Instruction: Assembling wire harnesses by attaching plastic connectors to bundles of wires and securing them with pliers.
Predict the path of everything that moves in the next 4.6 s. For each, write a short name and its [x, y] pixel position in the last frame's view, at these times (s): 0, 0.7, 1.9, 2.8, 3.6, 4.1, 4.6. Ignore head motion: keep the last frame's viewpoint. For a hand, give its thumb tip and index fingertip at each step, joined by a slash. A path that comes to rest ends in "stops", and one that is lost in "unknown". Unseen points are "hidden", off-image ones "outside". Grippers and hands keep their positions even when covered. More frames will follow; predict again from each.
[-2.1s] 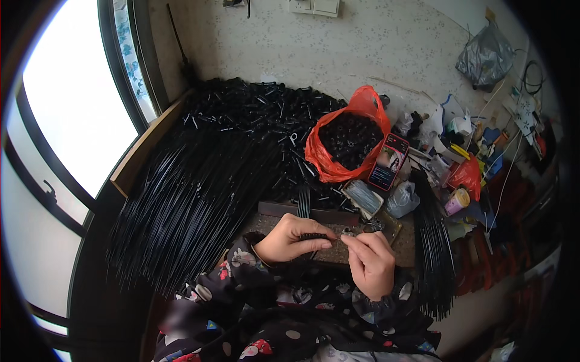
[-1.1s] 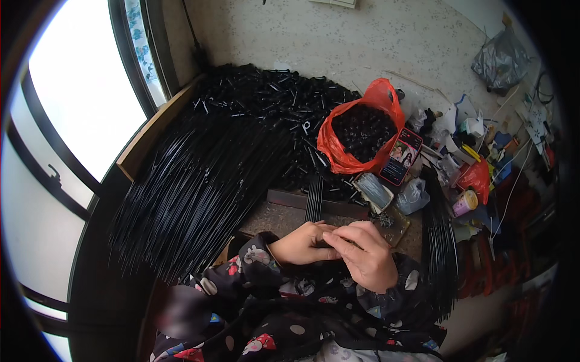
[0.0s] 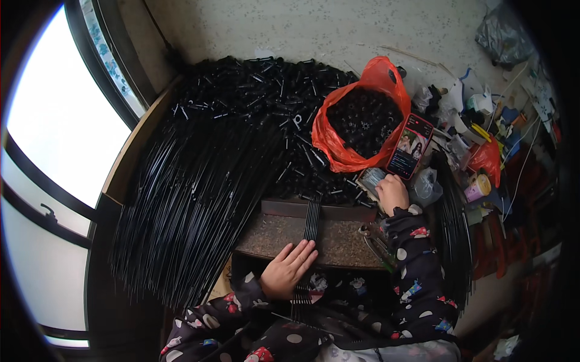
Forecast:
thin silver wire: [294, 321] [297, 325] [303, 318] [307, 320] hidden hidden hidden
thin silver wire: hidden [319, 205] [314, 201] [335, 203] [323, 201] hidden hidden
left hand: [303, 279]/[316, 250] [304, 285]/[316, 251] [307, 287]/[316, 250] [303, 286]/[317, 251] [304, 287]/[318, 252] [307, 291]/[316, 251] [307, 296]/[316, 259]
right hand: [378, 189]/[379, 188] [334, 207]/[329, 204] [334, 203]/[327, 201] [350, 206]/[347, 204] [339, 203]/[334, 201] [343, 186]/[346, 185] [381, 189]/[381, 190]

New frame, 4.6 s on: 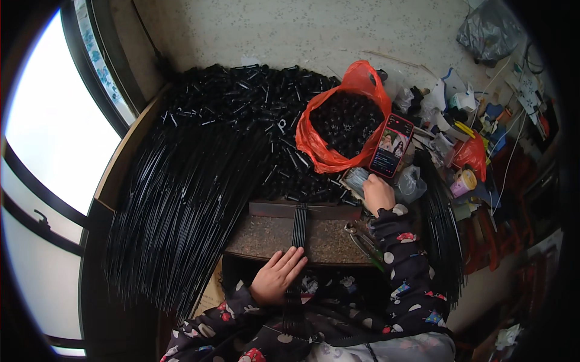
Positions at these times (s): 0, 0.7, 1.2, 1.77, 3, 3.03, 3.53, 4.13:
right hand: [368, 188]/[369, 189] [331, 209]/[325, 205] [327, 207]/[322, 205] [340, 207]/[334, 203] [380, 185]/[380, 169] [380, 184]/[380, 169] [387, 181]/[391, 170] [383, 177]/[386, 162]

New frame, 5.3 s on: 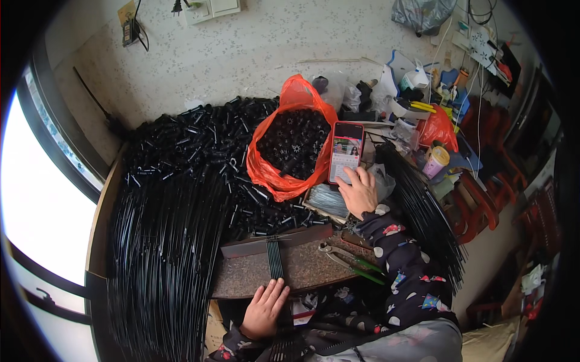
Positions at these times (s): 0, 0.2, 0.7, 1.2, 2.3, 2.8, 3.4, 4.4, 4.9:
right hand: [343, 188]/[341, 178] [350, 185]/[348, 174] [345, 187]/[342, 174] [345, 183]/[341, 171] [357, 183]/[351, 170] [348, 183]/[341, 172] [348, 178]/[340, 166] [313, 219]/[312, 217] [310, 218]/[309, 215]

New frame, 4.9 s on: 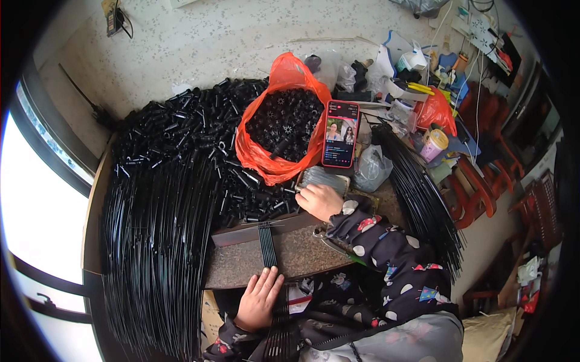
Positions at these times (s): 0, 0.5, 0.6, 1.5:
left hand: [274, 300]/[281, 276] [281, 307]/[278, 277] [282, 302]/[283, 274] [296, 311]/[285, 276]
right hand: [304, 202]/[303, 199] [309, 189]/[308, 187] [326, 181]/[325, 178] [296, 333]/[254, 275]

